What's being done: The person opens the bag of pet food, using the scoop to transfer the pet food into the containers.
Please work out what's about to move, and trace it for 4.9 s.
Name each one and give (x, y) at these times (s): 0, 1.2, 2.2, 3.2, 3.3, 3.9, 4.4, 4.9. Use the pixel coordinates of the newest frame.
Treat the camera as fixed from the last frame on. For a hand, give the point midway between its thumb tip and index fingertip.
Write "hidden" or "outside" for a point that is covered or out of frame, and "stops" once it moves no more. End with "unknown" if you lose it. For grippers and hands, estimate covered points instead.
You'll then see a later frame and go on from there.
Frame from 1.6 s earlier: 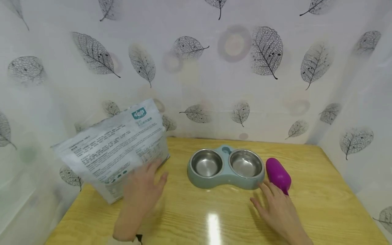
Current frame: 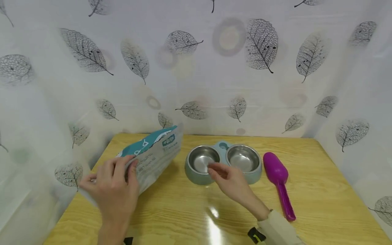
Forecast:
teal and white pet food bag: (141, 163) (137, 155) (137, 163) (137, 167) stops
left hand: (131, 158) (134, 159) (146, 193) (153, 193) (155, 192) (155, 195) (155, 191) (151, 194)
right hand: (207, 169) (168, 153) (166, 179) (165, 180) (165, 180) (168, 184) stops

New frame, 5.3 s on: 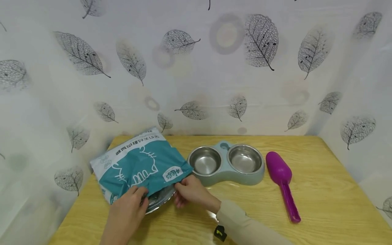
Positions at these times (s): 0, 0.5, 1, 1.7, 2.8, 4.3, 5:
purple plastic scoop: (282, 178) (282, 178) (282, 178) (282, 178) (282, 178) (253, 172) (192, 193)
left hand: (147, 198) (145, 193) (144, 191) (148, 181) (150, 167) stops
right hand: (174, 193) (178, 190) (180, 181) (186, 180) (248, 171) (262, 189) (206, 208)

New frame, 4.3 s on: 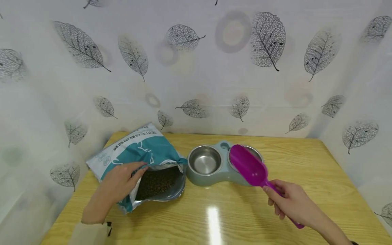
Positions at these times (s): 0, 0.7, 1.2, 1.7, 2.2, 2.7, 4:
purple plastic scoop: (257, 175) (194, 195) (184, 189) (187, 190) (191, 193) (195, 191) (222, 159)
right hand: (263, 191) (206, 209) (193, 202) (196, 203) (201, 205) (208, 203) (231, 171)

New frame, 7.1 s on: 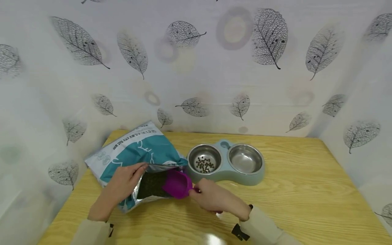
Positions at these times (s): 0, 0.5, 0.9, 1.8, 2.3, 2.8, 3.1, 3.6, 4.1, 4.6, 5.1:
purple plastic scoop: (183, 187) (187, 192) (190, 193) (198, 190) (209, 178) (223, 165) (223, 159) (219, 155) (218, 154) (220, 163) (214, 186)
right hand: (194, 199) (200, 204) (204, 206) (213, 200) (223, 191) (235, 180) (235, 175) (228, 173) (226, 167) (230, 181) (228, 200)

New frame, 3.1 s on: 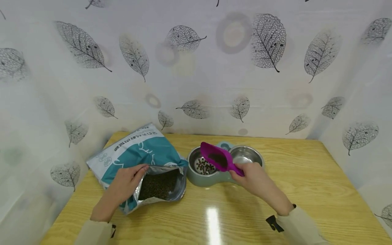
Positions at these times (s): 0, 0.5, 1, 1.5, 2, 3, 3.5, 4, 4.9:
purple plastic scoop: (223, 161) (219, 156) (218, 156) (220, 164) (214, 187) (183, 191) (182, 191) (190, 194) (199, 188)
right hand: (235, 176) (228, 174) (226, 169) (230, 182) (228, 201) (194, 202) (193, 201) (203, 206) (215, 201)

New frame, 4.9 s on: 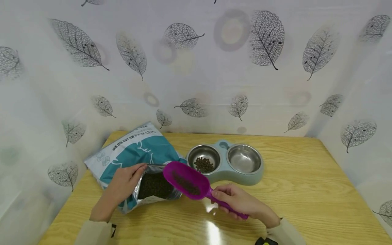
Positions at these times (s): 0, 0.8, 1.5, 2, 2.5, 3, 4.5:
purple plastic scoop: (197, 187) (222, 161) (222, 155) (218, 152) (219, 161) (201, 192) (187, 192)
right hand: (214, 200) (234, 173) (233, 170) (231, 167) (233, 177) (218, 204) (203, 204)

